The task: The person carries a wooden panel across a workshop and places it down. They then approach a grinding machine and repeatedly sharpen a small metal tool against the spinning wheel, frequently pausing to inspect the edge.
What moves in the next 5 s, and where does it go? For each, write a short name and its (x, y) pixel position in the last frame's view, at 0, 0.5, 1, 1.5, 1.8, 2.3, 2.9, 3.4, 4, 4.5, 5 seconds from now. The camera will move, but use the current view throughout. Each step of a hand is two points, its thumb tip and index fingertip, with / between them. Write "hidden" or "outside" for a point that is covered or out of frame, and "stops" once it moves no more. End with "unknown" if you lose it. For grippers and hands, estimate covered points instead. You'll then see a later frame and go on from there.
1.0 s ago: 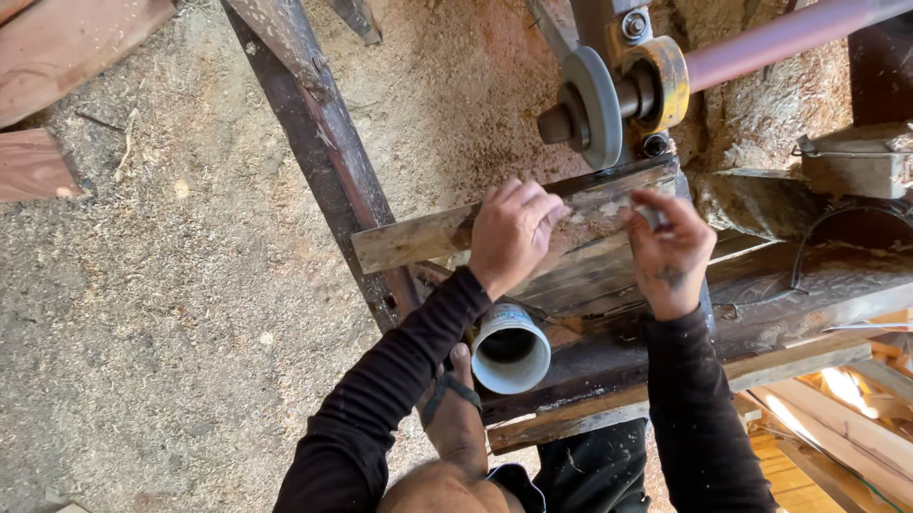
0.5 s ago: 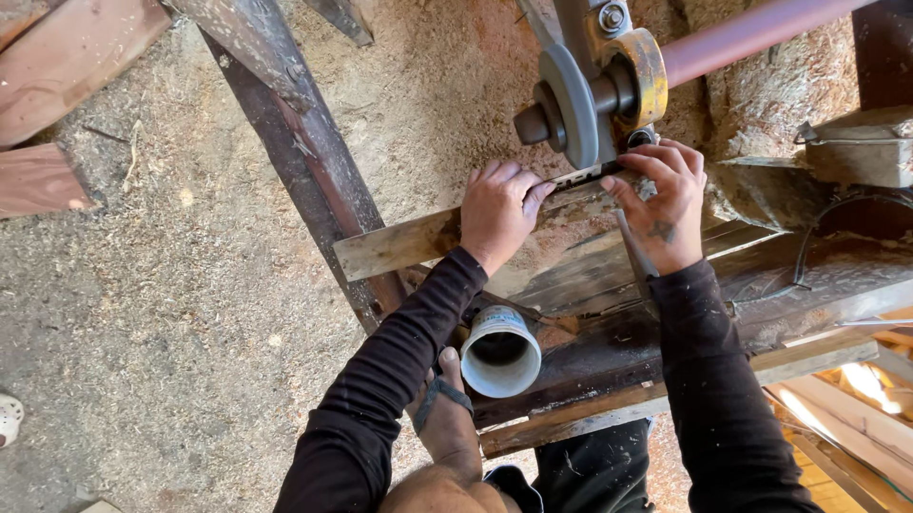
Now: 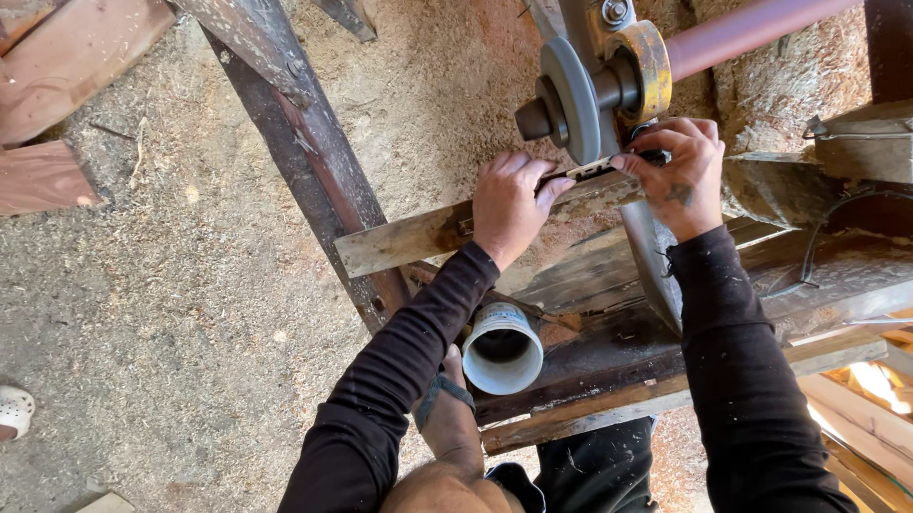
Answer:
small slotted metal blade: (591, 168) (595, 166) (584, 169) (569, 176) (581, 170) (596, 167) (590, 167) (578, 174) (568, 260) (526, 281) (498, 303)
left hand: (571, 183)/(550, 174) (575, 183)/(555, 175) (562, 179)/(550, 178) (543, 186)/(532, 186) (560, 179)/(546, 181) (565, 184)/(548, 175) (571, 180)/(558, 178) (550, 185)/(533, 187) (541, 263)/(541, 249) (500, 289)/(501, 271) (466, 295)/(472, 291)
right hand: (611, 162)/(634, 149) (618, 161)/(644, 149) (600, 169)/(625, 154) (580, 180)/(614, 151) (593, 174)/(617, 152) (619, 163)/(644, 145) (605, 171)/(626, 150) (593, 191)/(624, 154) (598, 276)/(595, 270) (558, 295)/(554, 288) (829, 427)/(777, 390)

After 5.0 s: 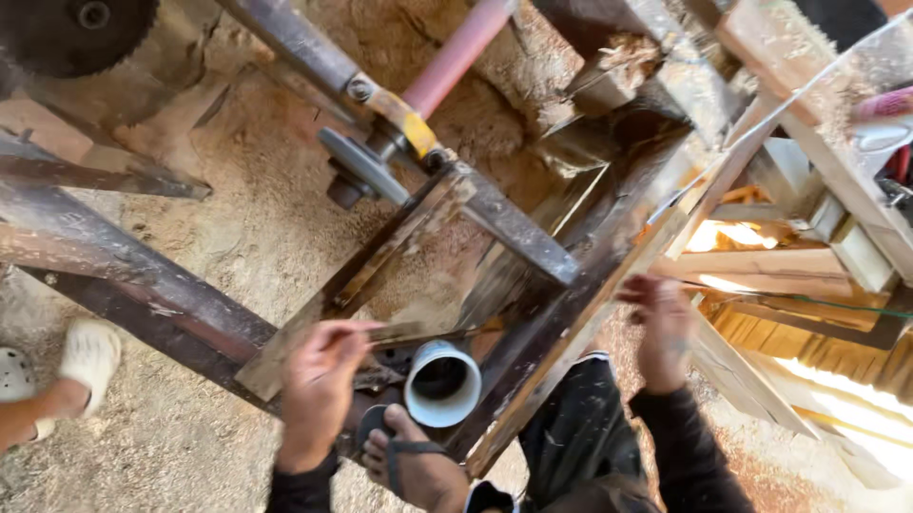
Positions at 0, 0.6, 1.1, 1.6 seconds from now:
small slotted metal blade: (388, 333) outside outside outside
left hand: (357, 342)/(363, 337) outside outside outside
right hand: (666, 277)/(630, 274) (666, 154)/(669, 165) (635, 252)/(628, 276) (538, 353)/(536, 344)

